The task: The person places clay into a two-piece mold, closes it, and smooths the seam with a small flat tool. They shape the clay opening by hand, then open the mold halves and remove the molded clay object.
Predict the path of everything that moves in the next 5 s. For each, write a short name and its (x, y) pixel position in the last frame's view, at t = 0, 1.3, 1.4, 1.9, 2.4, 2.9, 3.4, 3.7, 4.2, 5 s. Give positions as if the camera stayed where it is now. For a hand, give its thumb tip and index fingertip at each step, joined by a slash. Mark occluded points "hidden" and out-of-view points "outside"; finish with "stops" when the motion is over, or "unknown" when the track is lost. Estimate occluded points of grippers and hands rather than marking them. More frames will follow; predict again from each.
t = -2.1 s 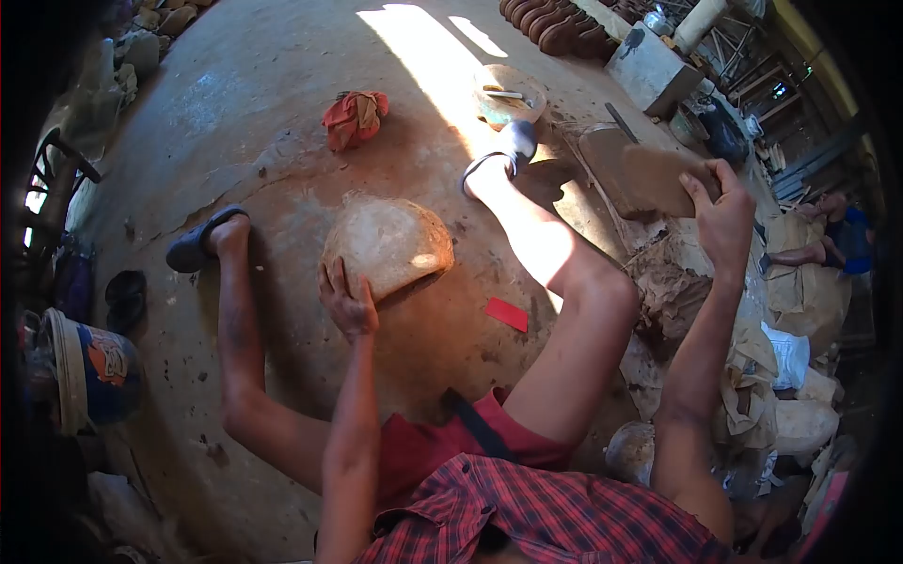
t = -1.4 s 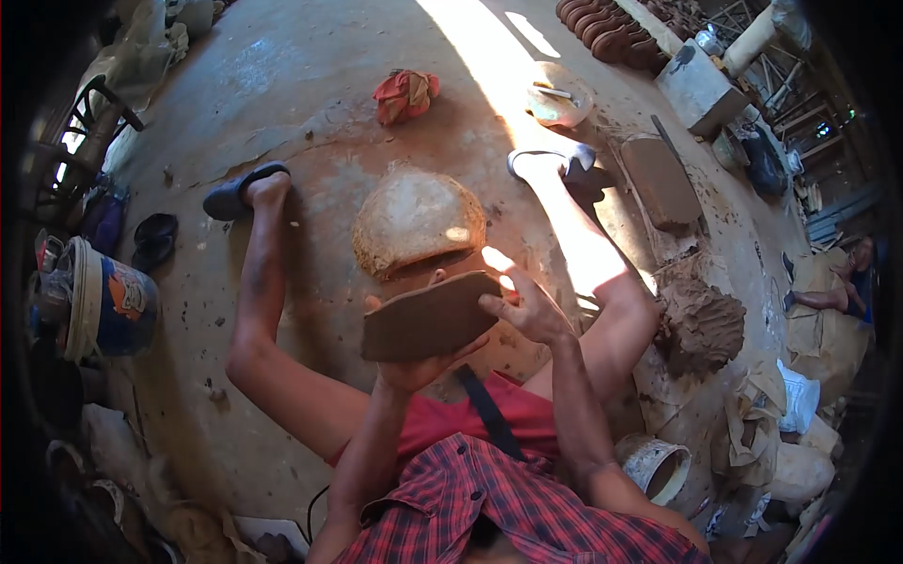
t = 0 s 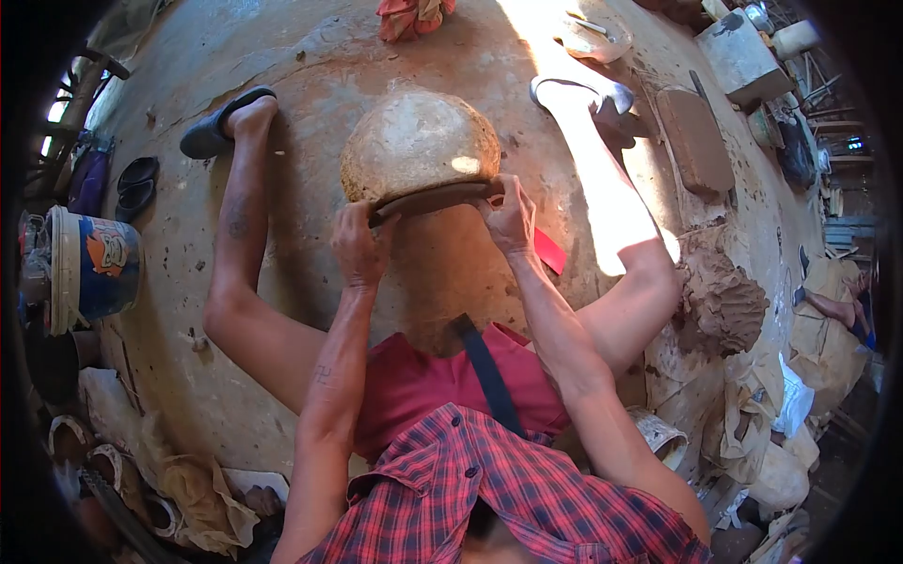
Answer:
left hand: (398, 214)/(377, 208) (395, 206)/(386, 165) (397, 206)/(388, 164) (399, 201)/(394, 161) (406, 201)/(404, 160) (415, 200)/(413, 161) (418, 191)/(416, 160) (409, 193)/(416, 157) (408, 209)/(416, 159) (392, 214)/(378, 166)
right hand: (471, 200)/(487, 179) (479, 186)/(467, 139) (482, 186)/(469, 142) (474, 177)/(461, 139) (468, 190)/(456, 155) (454, 188)/(450, 155) (449, 187)/(441, 152) (447, 189)/(443, 151) (435, 192)/(444, 153) (480, 191)/(495, 146)

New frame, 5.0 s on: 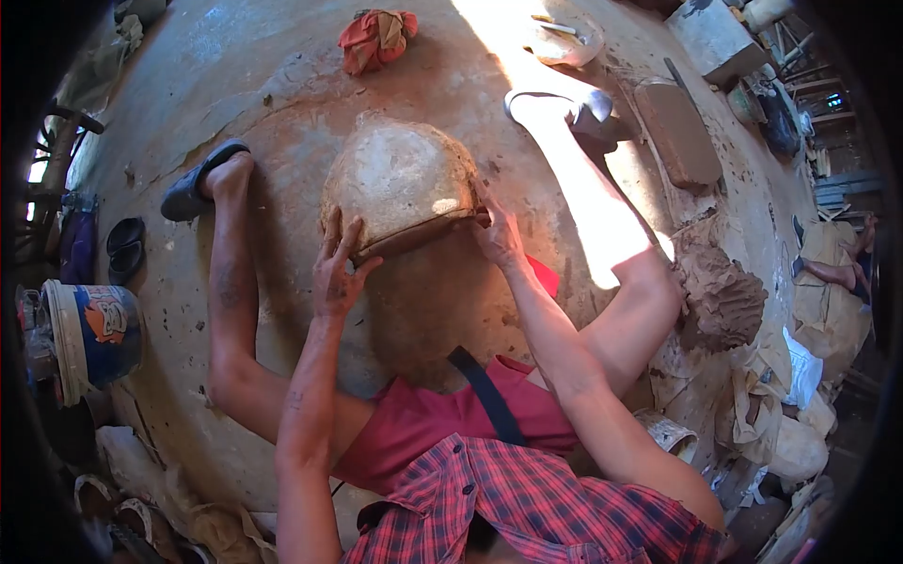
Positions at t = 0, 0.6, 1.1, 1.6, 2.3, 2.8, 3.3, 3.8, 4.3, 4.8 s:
flat brown clay slab: (419, 237) (419, 239) (411, 241) (412, 239) (411, 240) (410, 239) (407, 242) (400, 244) (405, 243) (410, 242)
left hand: (379, 263)/(358, 218) (378, 258)/(356, 211) (383, 257)/(359, 211) (388, 257)/(373, 210) (398, 254)/(375, 210) (402, 256)/(376, 213) (405, 244)/(375, 206) (390, 262)/(376, 210) (380, 256)/(360, 209) (375, 261)/(361, 213)
right hand: (464, 226)/(474, 177) (459, 222)/(474, 174) (450, 236)/(438, 193) (441, 220)/(431, 188) (432, 231)/(423, 195) (426, 227)/(422, 191) (413, 235)/(420, 193) (404, 239)/(413, 194) (439, 226)/(428, 185) (456, 236)/(433, 183)

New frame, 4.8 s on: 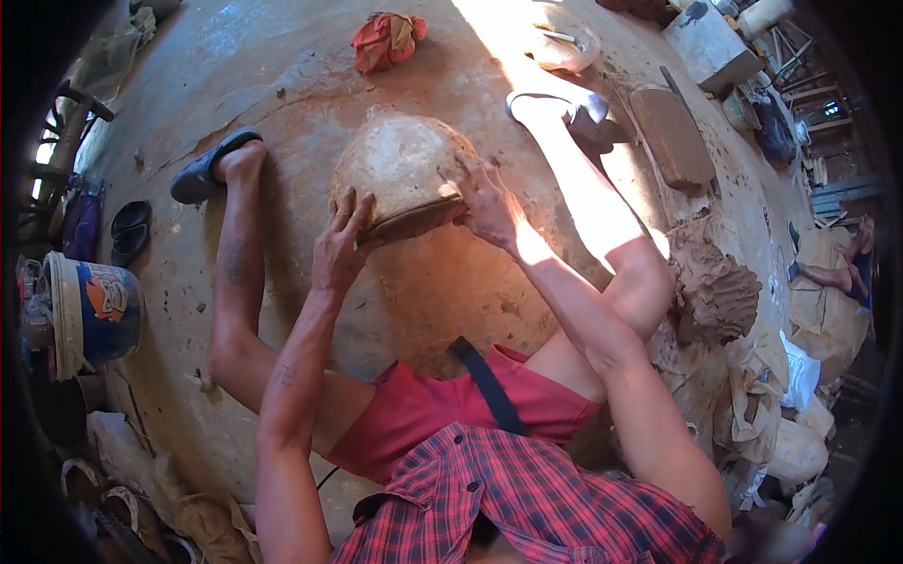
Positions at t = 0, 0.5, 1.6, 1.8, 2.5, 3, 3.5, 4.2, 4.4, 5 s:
left hand: (380, 243)/(370, 194) (382, 236)/(369, 193) (381, 232)/(369, 198) (379, 232)/(375, 198) (380, 229)/(366, 202) (402, 236)/(401, 215) (414, 226)/(419, 213) (405, 252)/(409, 242) (401, 259)/(407, 246) (383, 242)/(372, 235)
right hand: (458, 222)/(439, 169) (470, 203)/(451, 159) (473, 214)/(466, 173) (471, 214)/(469, 172) (445, 212)/(449, 174) (457, 219)/(452, 197) (458, 218)/(447, 203) (457, 227)/(458, 228) (461, 232)/(461, 233) (464, 209)/(472, 200)

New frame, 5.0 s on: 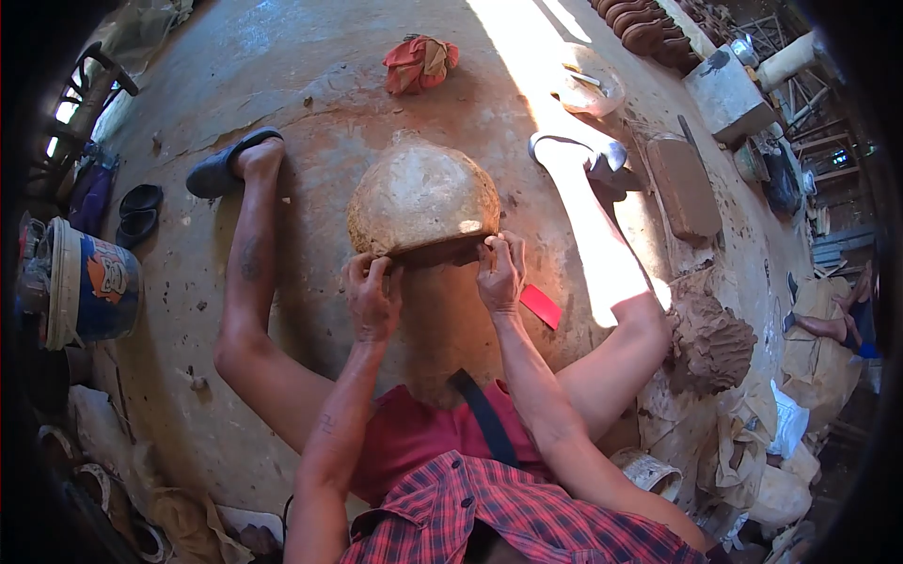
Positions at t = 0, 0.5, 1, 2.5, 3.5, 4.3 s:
round plaster mold: (422, 200) (422, 200) (422, 200) (422, 200) (422, 200) (450, 207)
flat brown clay slab: (439, 252) (439, 254) (434, 255) (433, 251) (433, 251) (496, 255)
small lump of clay trimmings: hidden hidden hidden (417, 279) (372, 306) (789, 308)
left hand: (398, 270)/(388, 262) (396, 280)/(387, 276) (387, 276)/(378, 277) (404, 268)/(401, 266) (356, 287)/(370, 283) (530, 233)/(502, 164)
right hand: (480, 247)/(489, 239) (484, 259)/(496, 247) (480, 243)/(490, 242) (428, 278)/(434, 261) (373, 326)/(382, 294) (788, 316)/(798, 298)

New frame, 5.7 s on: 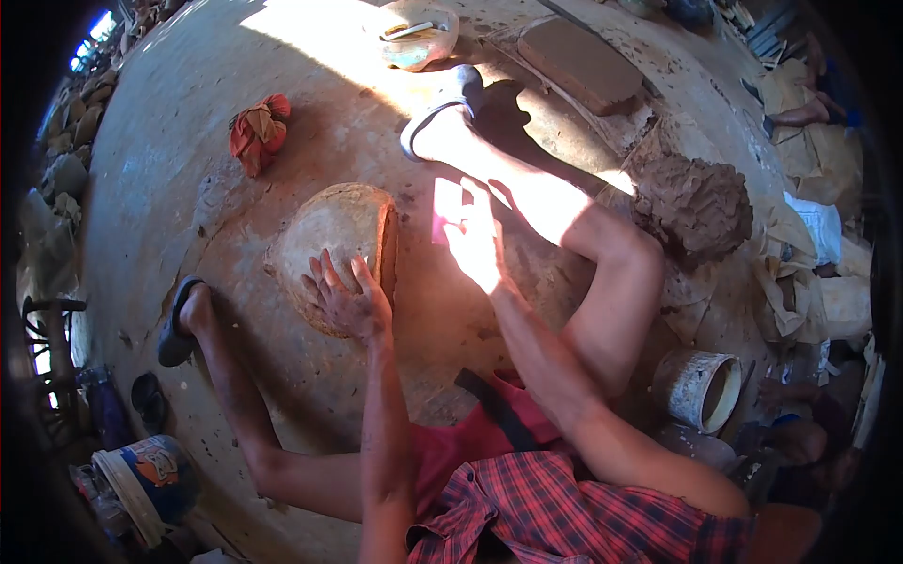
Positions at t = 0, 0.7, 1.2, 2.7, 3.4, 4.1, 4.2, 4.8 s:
flat red plastic scraper: (446, 211) (402, 210) (398, 266) (388, 278) (385, 279) (395, 248) (392, 268) (397, 258)
left hand: (355, 259)/(321, 254) (390, 325)/(344, 270) (392, 326)/(345, 269) (401, 319)/(345, 270) (401, 316)/(345, 269) (396, 317)/(345, 270) stops
right hand: (455, 227)/(452, 200) (414, 223)/(404, 207) (411, 284)/(404, 264) (404, 286)/(394, 270) (405, 284)/(390, 268) (408, 257)/(398, 242) (404, 281)/(400, 268) (412, 280)/(406, 263)

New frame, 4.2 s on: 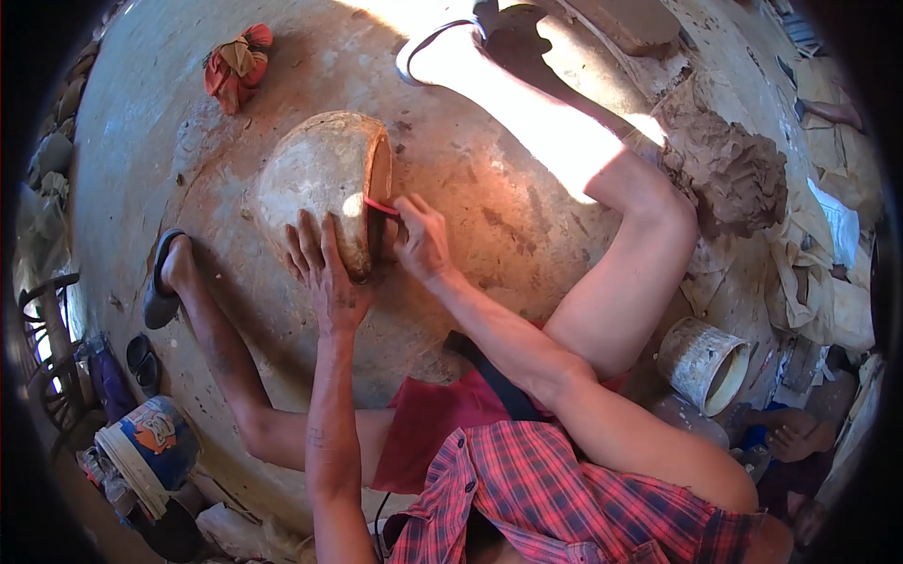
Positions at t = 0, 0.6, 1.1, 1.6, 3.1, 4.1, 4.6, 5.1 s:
flat red plastic scraper: (382, 209) (390, 195) (342, 294) outside (390, 141) (370, 271) (383, 184) (392, 203)
left hand: (386, 265)/(327, 214) (385, 268)/(327, 213) (371, 312)/(349, 260) (344, 274)/(339, 263) (361, 263)/(330, 236) stops
right hand: (396, 224)/(392, 208) (406, 221)/(400, 202) (374, 308)/(350, 287) outside (399, 165)/(395, 150) (390, 273)/(380, 256) (402, 204)/(392, 185) (399, 225)/(396, 213)

